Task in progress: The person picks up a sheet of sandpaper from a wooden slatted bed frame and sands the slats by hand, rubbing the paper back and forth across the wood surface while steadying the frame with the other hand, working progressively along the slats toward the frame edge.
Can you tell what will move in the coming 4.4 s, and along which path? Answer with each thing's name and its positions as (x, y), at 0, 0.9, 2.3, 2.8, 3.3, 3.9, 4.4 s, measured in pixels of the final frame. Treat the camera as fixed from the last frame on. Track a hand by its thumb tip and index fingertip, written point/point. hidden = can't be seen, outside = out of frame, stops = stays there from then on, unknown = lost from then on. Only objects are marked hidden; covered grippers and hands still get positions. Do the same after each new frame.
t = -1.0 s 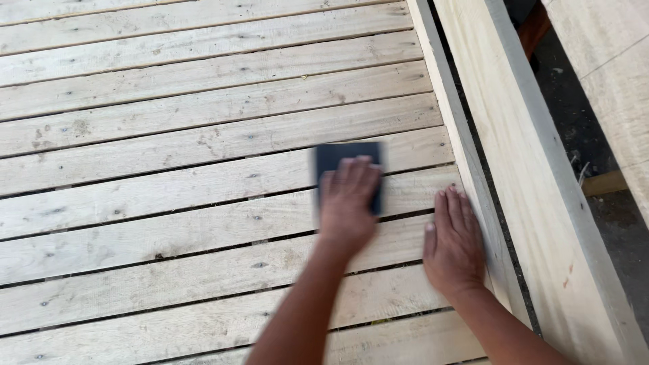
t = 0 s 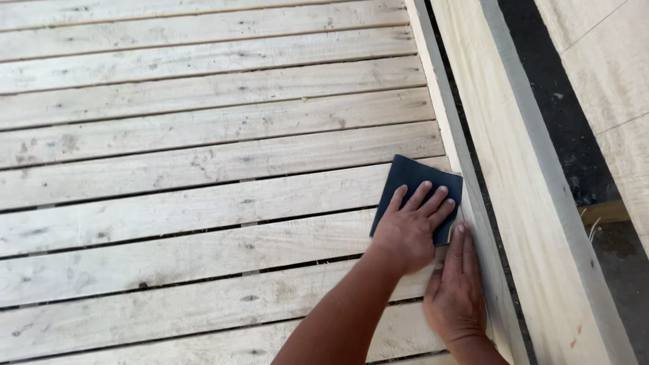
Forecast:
dark sandpaper sheet: (417, 201) (405, 232) (152, 223) (340, 210) (420, 217) (424, 246) (425, 243)
left hand: (441, 233)/(452, 188) (420, 259)/(423, 215) (218, 217)/(192, 183) (370, 233)/(369, 186) (451, 238)/(442, 189) (453, 267)/(456, 221) (449, 280)/(460, 233)
right hand: (440, 265)/(464, 224) (444, 257)/(468, 214) (450, 299)/(455, 262) (449, 304)/(456, 265) (444, 306)/(452, 268) (445, 307)/(462, 267) (450, 306)/(480, 258)

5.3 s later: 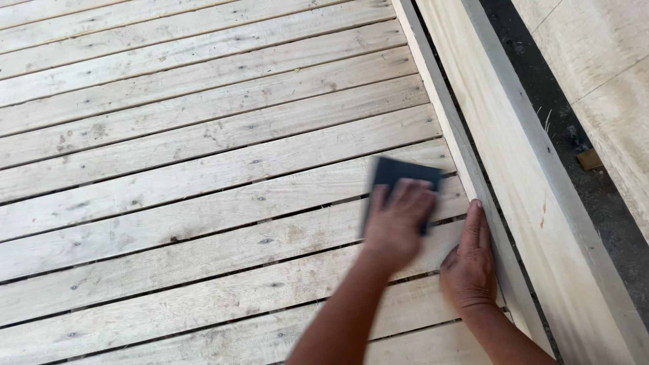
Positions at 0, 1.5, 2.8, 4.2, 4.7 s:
dark sandpaper sheet: (402, 200) (412, 213) (293, 215) (374, 193) (364, 198)
left hand: (413, 230)/(431, 190) (421, 240)/(426, 193) (321, 241)/(308, 197) (388, 217)/(400, 172) (385, 221)/(385, 178)
right hand: (458, 246)/(481, 197) (447, 240)/(458, 202) (458, 237)/(453, 205) (463, 259)/(478, 210) (463, 261)/(466, 217)

